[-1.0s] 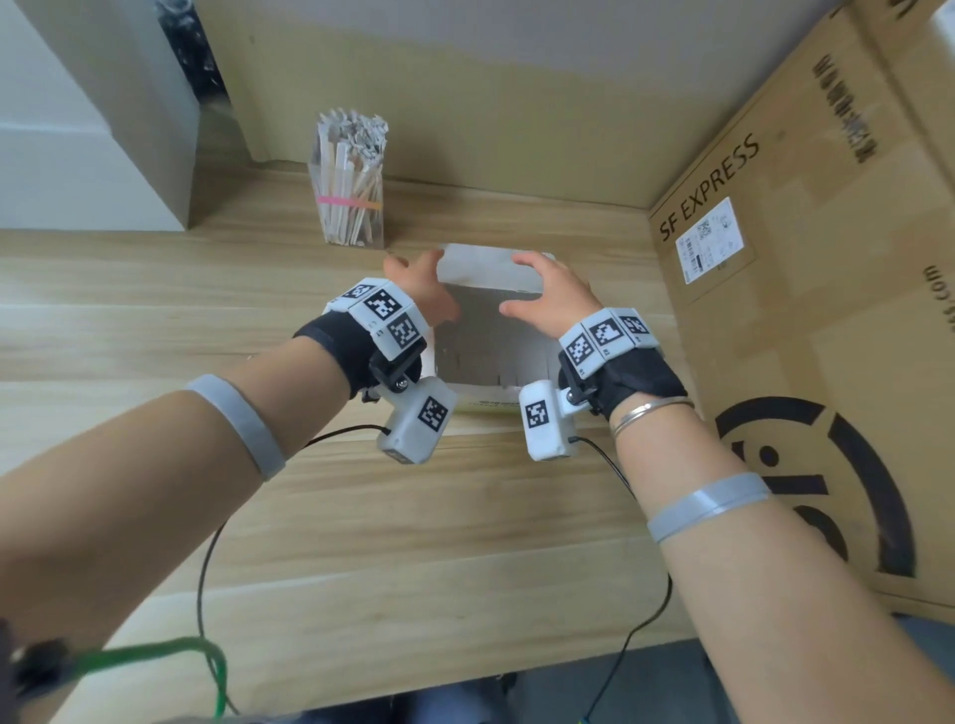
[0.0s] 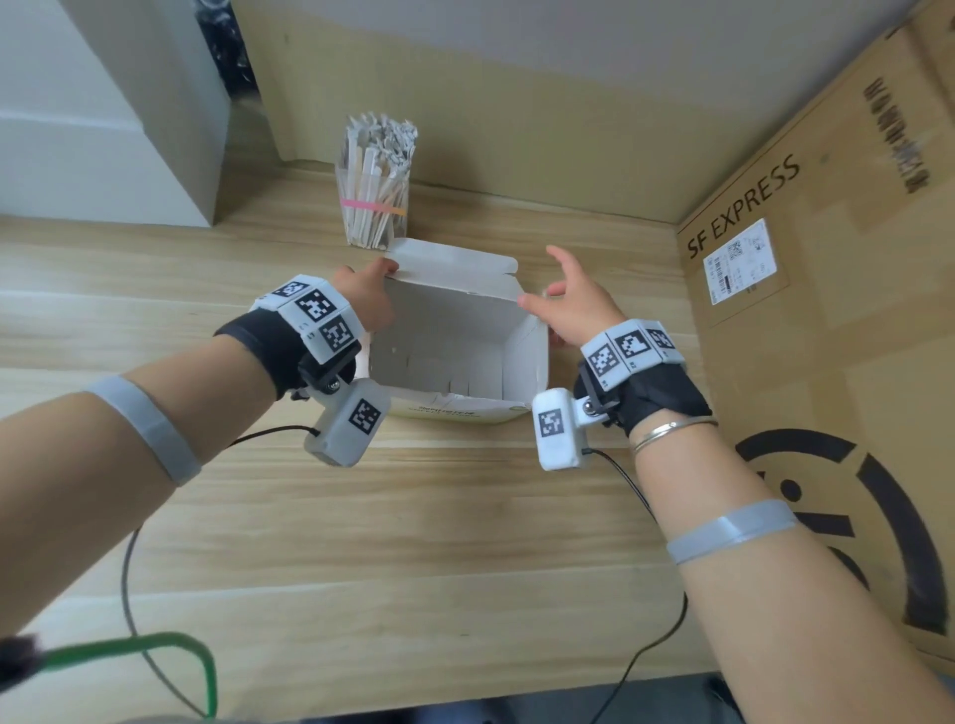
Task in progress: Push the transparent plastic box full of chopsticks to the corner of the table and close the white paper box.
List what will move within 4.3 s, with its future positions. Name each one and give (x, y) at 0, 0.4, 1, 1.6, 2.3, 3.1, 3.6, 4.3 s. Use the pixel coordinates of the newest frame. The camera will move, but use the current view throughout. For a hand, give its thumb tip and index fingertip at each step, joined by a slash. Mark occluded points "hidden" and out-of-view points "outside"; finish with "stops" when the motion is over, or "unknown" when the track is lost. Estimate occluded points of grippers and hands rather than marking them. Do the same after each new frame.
white paper box: (455, 340) (453, 334) (457, 335) (466, 355) (469, 352) (476, 336) (507, 221) (498, 215)
left hand: (384, 313)/(391, 270) (393, 254)/(393, 231) (380, 262)/(388, 252) (454, 317)/(447, 291) (465, 387)/(505, 313) (467, 347)/(440, 267) (471, 193)/(463, 165) (461, 188)/(454, 163)
right hand: (519, 292)/(548, 243) (531, 315)/(541, 267) (522, 328)/(527, 292) (537, 332)/(532, 318) (536, 316)/(523, 317) (516, 326)/(528, 293) (557, 209)/(570, 179) (552, 196)/(563, 169)

